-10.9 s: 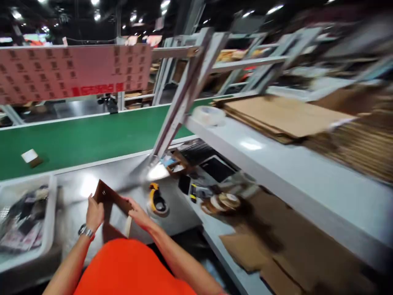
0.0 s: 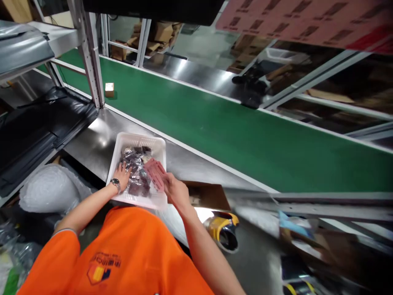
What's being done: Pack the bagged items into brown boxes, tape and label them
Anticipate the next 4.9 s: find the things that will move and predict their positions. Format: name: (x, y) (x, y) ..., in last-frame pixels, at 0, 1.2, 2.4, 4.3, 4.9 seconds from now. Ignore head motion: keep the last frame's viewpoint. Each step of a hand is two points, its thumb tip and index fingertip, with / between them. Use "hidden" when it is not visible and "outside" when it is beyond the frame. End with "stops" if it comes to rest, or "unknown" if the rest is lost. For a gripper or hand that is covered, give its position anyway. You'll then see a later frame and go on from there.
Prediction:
brown cardboard box: (204, 196) (217, 199) (200, 206) (200, 210) (200, 210)
stack of pink printed cards: (156, 174) (263, 238) hidden hidden hidden
left hand: (127, 184)/(130, 167) (202, 211)/(201, 200) (181, 209)/(178, 209) (126, 189)/(135, 166) (130, 188)/(134, 163)
right hand: (161, 180)/(161, 179) (255, 243)/(243, 234) (205, 202)/(197, 197) (157, 186)/(156, 165) (136, 183)/(135, 161)

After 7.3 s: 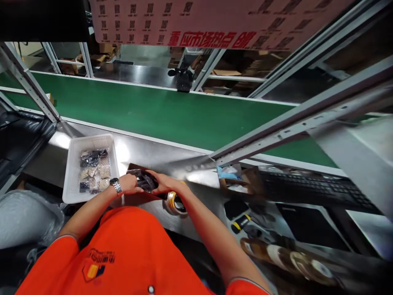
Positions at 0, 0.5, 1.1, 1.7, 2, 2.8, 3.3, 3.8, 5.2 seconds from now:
bunch of beige and black bagged items: (95, 170) (95, 170) (95, 170) (96, 170) (94, 169) (89, 164) (89, 162) (94, 146) (148, 177)
right hand: (153, 193)/(143, 171) (158, 192)/(146, 186) (151, 182)/(144, 178) (107, 185)/(101, 173) (108, 180)/(106, 177) (104, 177)/(93, 160) (98, 166)/(94, 161) (105, 157)/(100, 145) (152, 187)/(143, 182)

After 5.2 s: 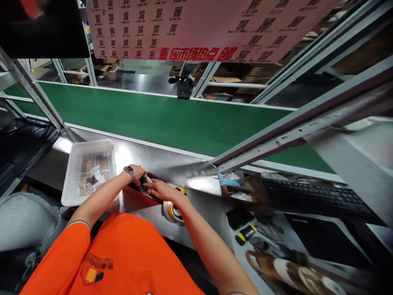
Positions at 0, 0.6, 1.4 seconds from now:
bunch of beige and black bagged items: (145, 182) (133, 180) (133, 182)
left hand: (136, 187)/(143, 178) (132, 173)/(129, 170) (90, 187)/(91, 184)
right hand: (149, 192)/(141, 186) (139, 186)/(136, 173) (133, 186)/(131, 184)

